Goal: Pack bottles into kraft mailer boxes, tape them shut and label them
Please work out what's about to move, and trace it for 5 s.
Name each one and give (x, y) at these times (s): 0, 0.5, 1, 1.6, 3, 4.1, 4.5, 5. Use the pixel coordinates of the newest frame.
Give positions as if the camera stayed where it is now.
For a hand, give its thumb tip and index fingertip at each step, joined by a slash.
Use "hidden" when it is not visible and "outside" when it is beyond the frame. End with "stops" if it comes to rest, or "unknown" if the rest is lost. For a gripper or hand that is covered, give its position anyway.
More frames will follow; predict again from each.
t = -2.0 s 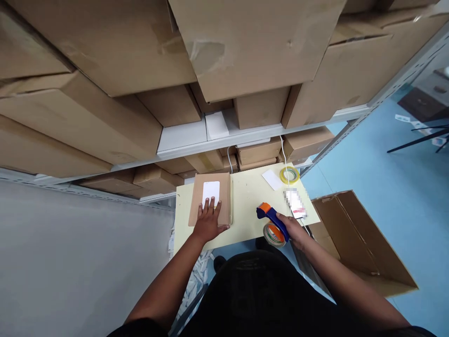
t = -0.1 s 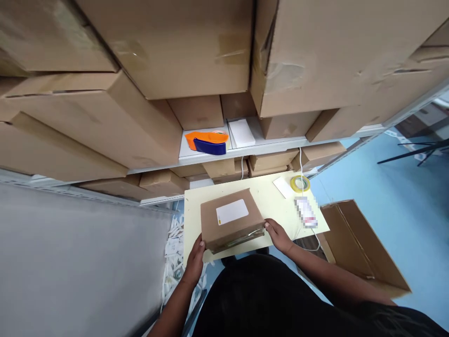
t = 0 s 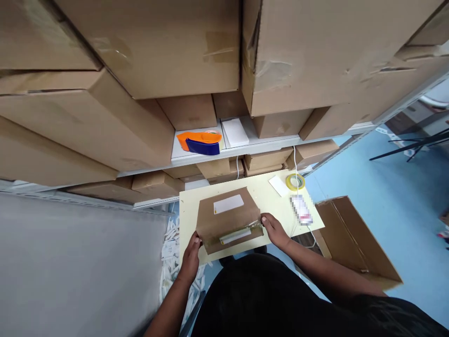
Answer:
kraft mailer box: (229, 219) (225, 203) stops
white shipping label: (279, 185) (279, 185) (279, 185) (279, 185) (279, 185) (278, 187) (279, 185) (288, 194)
left hand: (198, 236)/(203, 227) (206, 216)/(200, 207) (196, 222)/(195, 215) (218, 215)/(218, 209) (283, 192)/(281, 193) (273, 180)/(271, 178) (275, 178)/(272, 180) (289, 196)/(286, 198)
right hand: (263, 217)/(258, 220) (254, 200)/(252, 195) (264, 213)/(262, 210) (269, 209)/(266, 211) (287, 216)/(284, 219) (285, 214)/(283, 216) (286, 209)/(283, 211) unknown

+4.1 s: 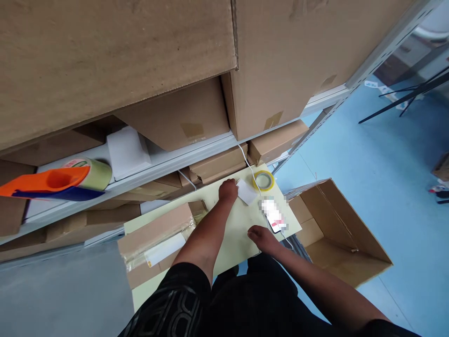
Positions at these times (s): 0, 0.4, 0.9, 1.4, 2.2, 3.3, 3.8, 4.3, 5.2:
white shipping label: (246, 192) (246, 192) (253, 205) (254, 207) (236, 194) hidden hidden (239, 208) (72, 311)
white shipping label: hidden hidden (242, 190) (247, 192) (215, 201) (216, 200) (216, 201) (203, 217) (128, 312)
left hand: (237, 187)/(235, 185) (235, 187)/(234, 188) (249, 213)/(248, 214) (241, 201)/(251, 188) (235, 201)/(236, 190) (237, 207)/(235, 187) (237, 208)/(235, 188) unknown

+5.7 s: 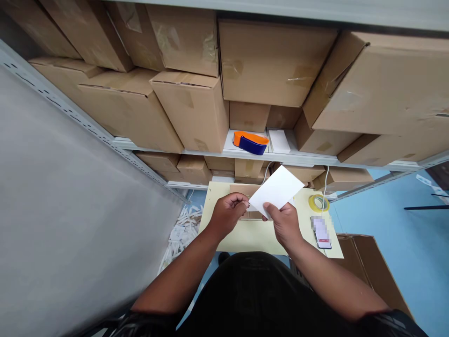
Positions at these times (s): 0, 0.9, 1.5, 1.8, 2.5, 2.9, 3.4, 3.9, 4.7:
white shipping label: (276, 192) (284, 200) (283, 204) (304, 243) (306, 250) (298, 247) (266, 213) (250, 210) (258, 196)
label backing paper: hidden hidden hidden hidden hidden hidden (251, 210) (247, 225) (165, 228)
left hand: (247, 204)/(248, 205) (255, 212)/(255, 215) (259, 217)/(258, 220) (262, 225)/(263, 231) (268, 238)/(266, 239) (267, 232)/(264, 233) (252, 217)/(250, 221) (242, 217)/(243, 221) (164, 234)/(164, 239)
right hand: (265, 202)/(264, 205) (272, 212)/(272, 216) (274, 216)/(272, 216) (292, 228)/(282, 220) (294, 235)/(284, 226) (281, 232)/(275, 222) (281, 215)/(276, 212) (259, 207)/(257, 212) (263, 194)/(264, 197)

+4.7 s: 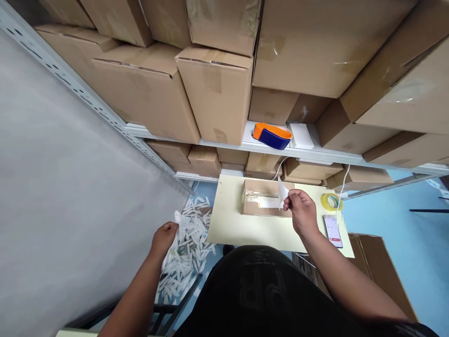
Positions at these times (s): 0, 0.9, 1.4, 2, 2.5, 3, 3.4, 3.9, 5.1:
kraft mailer box: (265, 198) (265, 198) (265, 198) (270, 196) (272, 197) (313, 204) (403, 223) outside (416, 293)
white shipping label: (283, 193) (272, 210) (282, 195) (276, 195) (278, 197) (323, 207) (426, 230) outside (417, 287)
left hand: (178, 225)/(177, 230) (252, 191)/(255, 200) (263, 191)/(261, 197) (254, 191)/(249, 188) (256, 197)/(251, 191) (289, 197)/(283, 181) (364, 205)/(351, 185) outside (316, 225)/(310, 219)
right hand: (289, 192)/(288, 194) (291, 215)/(288, 212) (289, 192)/(284, 191) (286, 193)/(287, 188) (290, 197)/(293, 198) (331, 212)/(337, 218) (413, 239)/(410, 243) outside unknown

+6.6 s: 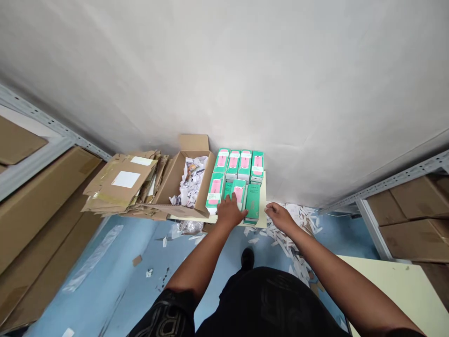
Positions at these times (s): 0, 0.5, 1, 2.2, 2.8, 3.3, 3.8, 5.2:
green and pink bottle carton: (238, 194) (270, 191) (435, 277) outside outside outside outside outside
left hand: (246, 210)/(235, 193) (269, 207)/(260, 184) (398, 268)/(404, 253) outside outside outside (439, 327)/(448, 323) outside
right hand: (266, 210)/(266, 210) (273, 200)/(273, 197) (397, 274)/(407, 271) (408, 311)/(434, 309) outside (448, 336)/outside (418, 319)/(443, 318) outside

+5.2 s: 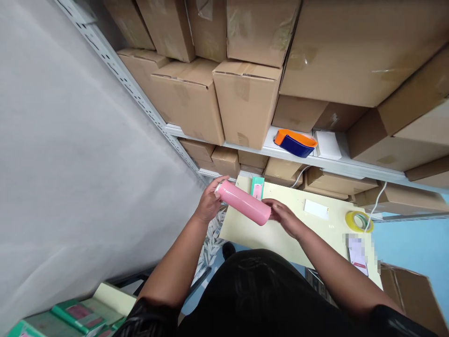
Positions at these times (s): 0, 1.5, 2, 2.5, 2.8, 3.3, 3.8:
green and pink bottle carton: (257, 188) (257, 188) (257, 188) (261, 175) (262, 179) (265, 173) (252, 178)
pink bottle: (243, 202) (255, 214) (264, 205) (287, 211) (296, 218) (295, 181) (268, 177)
left hand: (221, 193)/(228, 178) (259, 212)/(261, 202) (263, 208)/(266, 203) (261, 178)/(262, 173) (260, 177)/(260, 171) (256, 192)/(261, 191) (255, 195)/(259, 194)
right hand: (274, 205)/(264, 205) (265, 210)/(263, 203) (283, 197)/(273, 183) (293, 194)/(296, 191) (301, 201)/(304, 199) (313, 169)/(315, 163) (272, 175)/(285, 166)

